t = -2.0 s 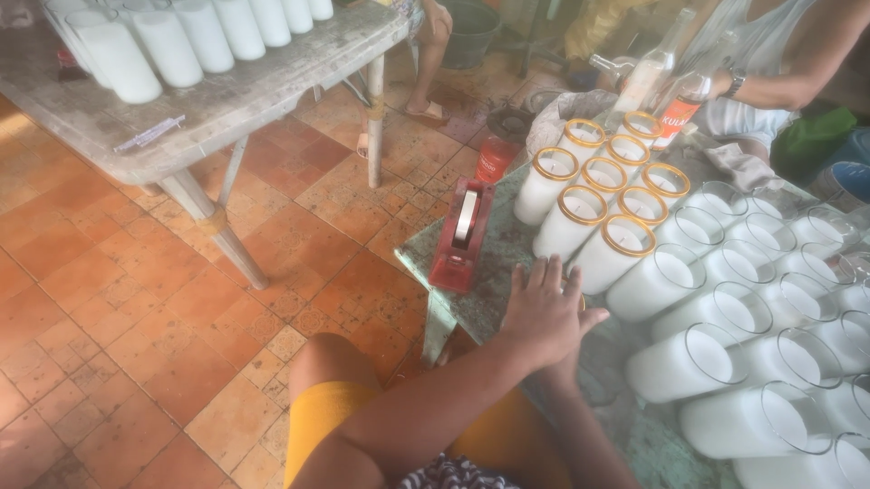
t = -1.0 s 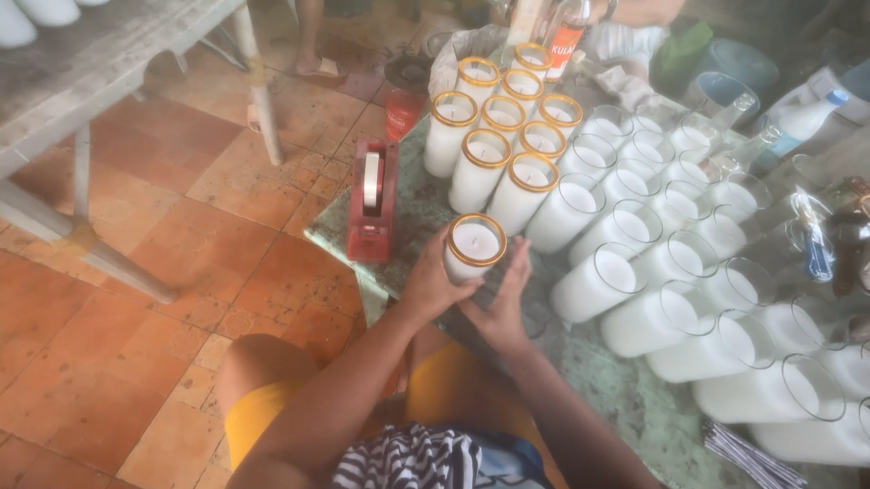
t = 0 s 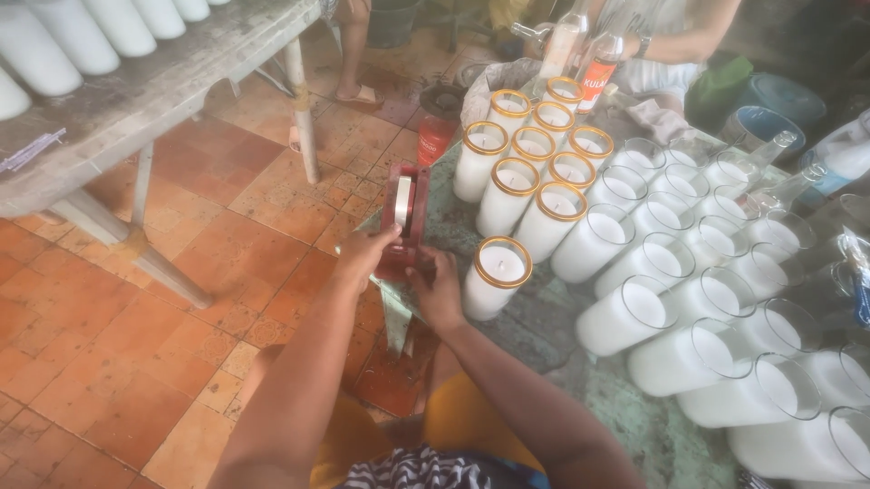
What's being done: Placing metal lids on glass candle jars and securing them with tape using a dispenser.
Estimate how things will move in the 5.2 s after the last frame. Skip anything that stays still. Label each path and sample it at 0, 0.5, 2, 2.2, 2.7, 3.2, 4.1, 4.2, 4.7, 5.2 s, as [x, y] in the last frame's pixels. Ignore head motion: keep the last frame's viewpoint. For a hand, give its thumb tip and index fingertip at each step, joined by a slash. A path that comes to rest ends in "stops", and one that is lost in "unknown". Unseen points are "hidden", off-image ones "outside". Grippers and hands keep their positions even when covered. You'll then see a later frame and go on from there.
left hand: [402, 228]/[393, 240] [401, 255]/[396, 263] [479, 303]/[467, 305] [486, 293]/[472, 294] [487, 288]/[473, 286] [501, 304]/[473, 233] [489, 283]/[489, 242] [485, 281]/[488, 242] [455, 264]/[472, 232] [470, 303]/[443, 240]
right hand: [412, 267]/[424, 247] [408, 264]/[417, 253] [479, 312]/[473, 258] [476, 320]/[473, 258] [482, 304]/[476, 260] [482, 317]/[474, 267] [491, 295]/[519, 243] [496, 295]/[516, 242] [530, 304]/[532, 236] [485, 329]/[520, 301]

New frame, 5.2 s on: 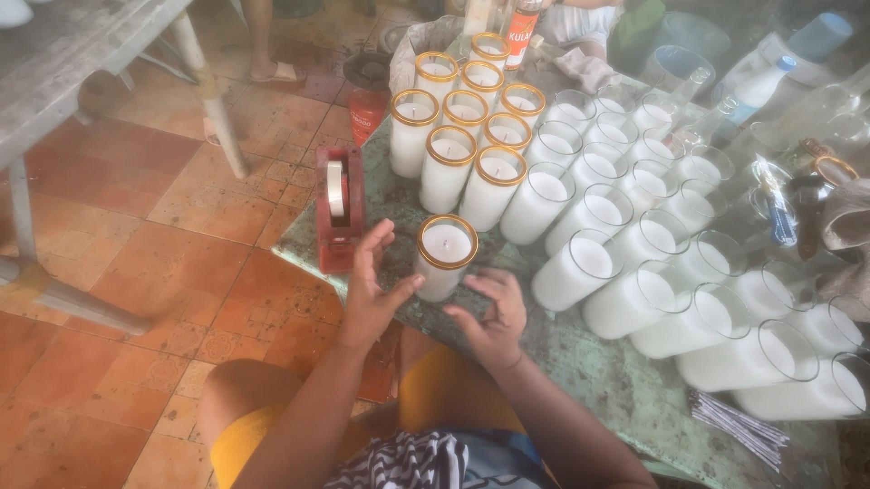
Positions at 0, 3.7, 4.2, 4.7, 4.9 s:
white glass candle jar with gold lid: [488, 50] [491, 56] [496, 41] outside [453, 133]
left hand: [426, 280]/[387, 220] [514, 55]/[516, 16] [508, 50]/outside outside [453, 144]/[487, 54]

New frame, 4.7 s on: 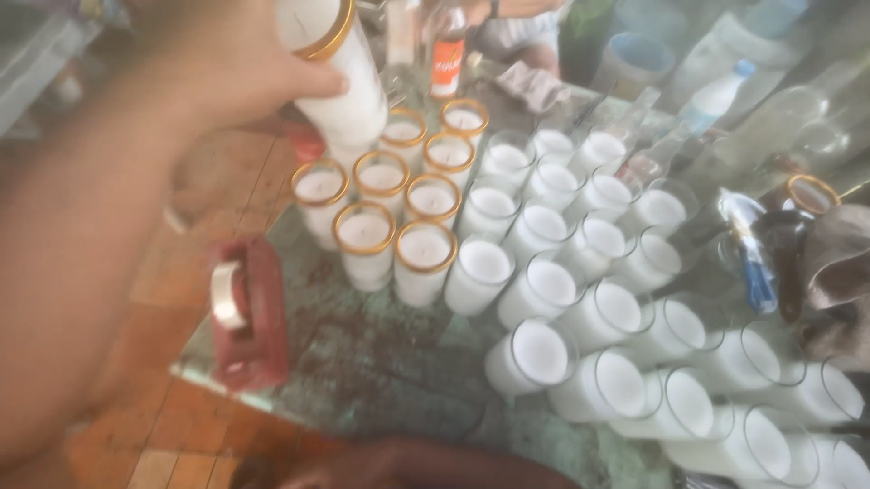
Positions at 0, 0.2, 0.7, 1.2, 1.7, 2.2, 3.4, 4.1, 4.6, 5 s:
white glass candle jar with gold lid: [333, 71] [330, 279] [369, 380] [361, 377] [361, 377] [361, 377] [351, 379] [368, 373] stops
left hand: [334, 97]/[289, 45] [320, 309]/[350, 184] [364, 412]/[395, 335] [393, 412]/[384, 317] [237, 346]/[238, 354] [233, 391]/[234, 401] [329, 448]/[319, 442] [355, 404]/[338, 396] [360, 403]/[324, 414] [362, 406]/[317, 363]
right hand: outside outside outside [273, 440]/[276, 396] [272, 384]/[280, 357] [270, 380]/[273, 360] [336, 453]/[310, 383] [356, 448]/[334, 389] [355, 442]/[336, 391] [351, 454]/[364, 358]

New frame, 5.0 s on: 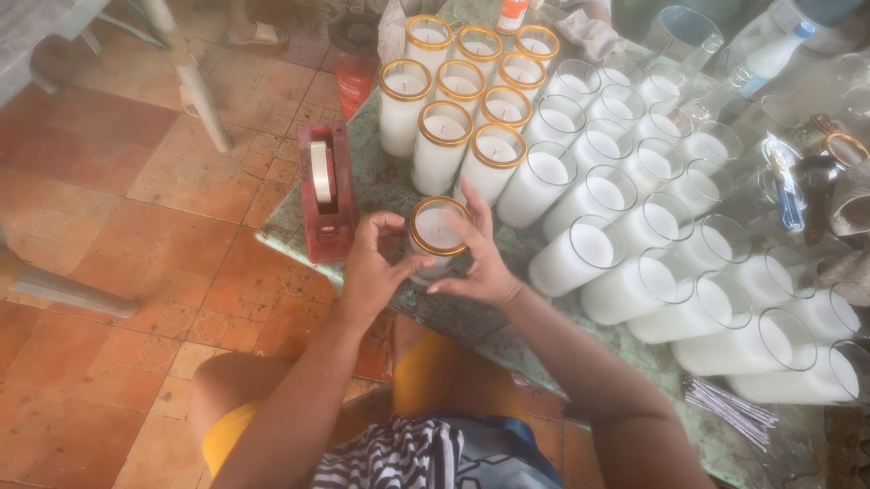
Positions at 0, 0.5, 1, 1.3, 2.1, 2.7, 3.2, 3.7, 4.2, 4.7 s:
white glass candle jar with gold lid: [438, 238] [437, 239] [435, 239] [434, 238] [434, 241] [440, 223] [448, 222] [440, 233] stops
left hand: [434, 258]/[396, 221] [430, 252]/[406, 209] [433, 254]/[419, 196] [423, 245]/[420, 196] [418, 183]/[438, 174] [474, 246]/[482, 206] [450, 257]/[471, 229] [322, 201]/[317, 214] [324, 217]/[323, 228] [326, 253]/[330, 261]
right hand: [425, 291]/[448, 210] [418, 267]/[478, 187] [432, 261]/[464, 184] [445, 262]/[453, 189] [435, 285]/[466, 237] [407, 263]/[444, 223] [408, 262]/[474, 222] [353, 265]/[375, 220] [343, 246]/[350, 215] [342, 245]/[346, 224]

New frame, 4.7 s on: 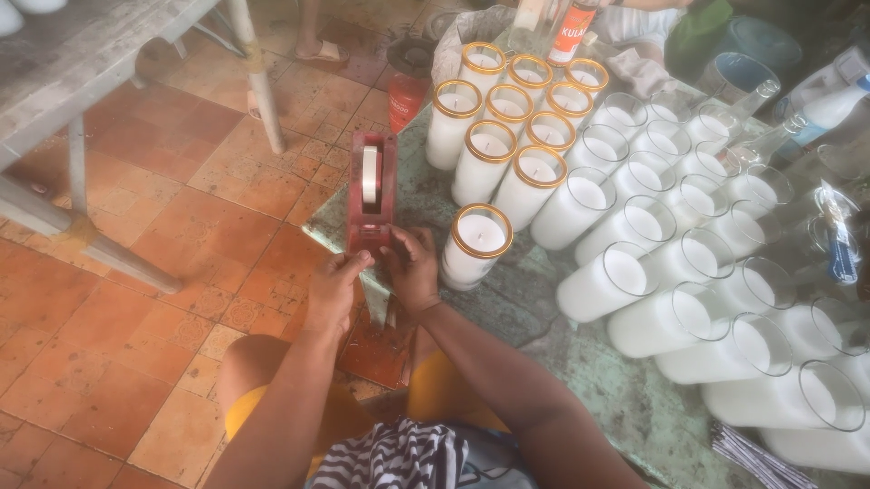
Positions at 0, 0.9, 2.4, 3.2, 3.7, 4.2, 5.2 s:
left hand: [369, 251]/[372, 259] [390, 262]/[391, 265] [473, 263]/[440, 258] [477, 271]/[463, 227] [477, 267]/[469, 212] [464, 261]/[468, 210] [487, 288]/[521, 239]
right hand: [384, 246]/[390, 227] [469, 311]/[481, 283] [465, 290]/[461, 245] [455, 285]/[511, 206] [461, 279]/[498, 205] [492, 272]/[494, 209] [441, 299]/[480, 242]

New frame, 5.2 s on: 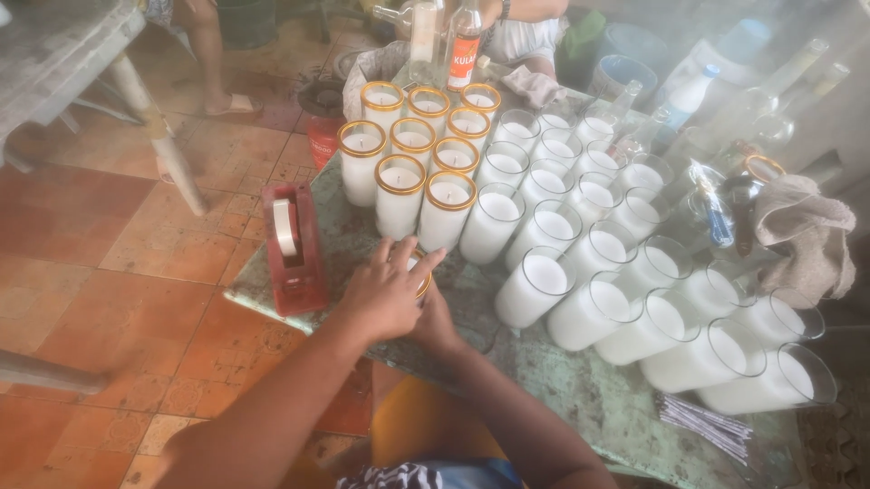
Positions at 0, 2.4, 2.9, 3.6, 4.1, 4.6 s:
white glass candle jar with gold lid: [412, 281] [439, 87] stops
white glass candle jar with gold lid: [428, 106] [436, 104] [430, 105] [429, 19] [438, 263] [440, 264]
left hand: [417, 310]/[439, 257] [444, 120]/[449, 69] [441, 125]/[442, 69] [428, 48]/[412, 4] [441, 284]/[468, 221] [427, 200]/[429, 151]

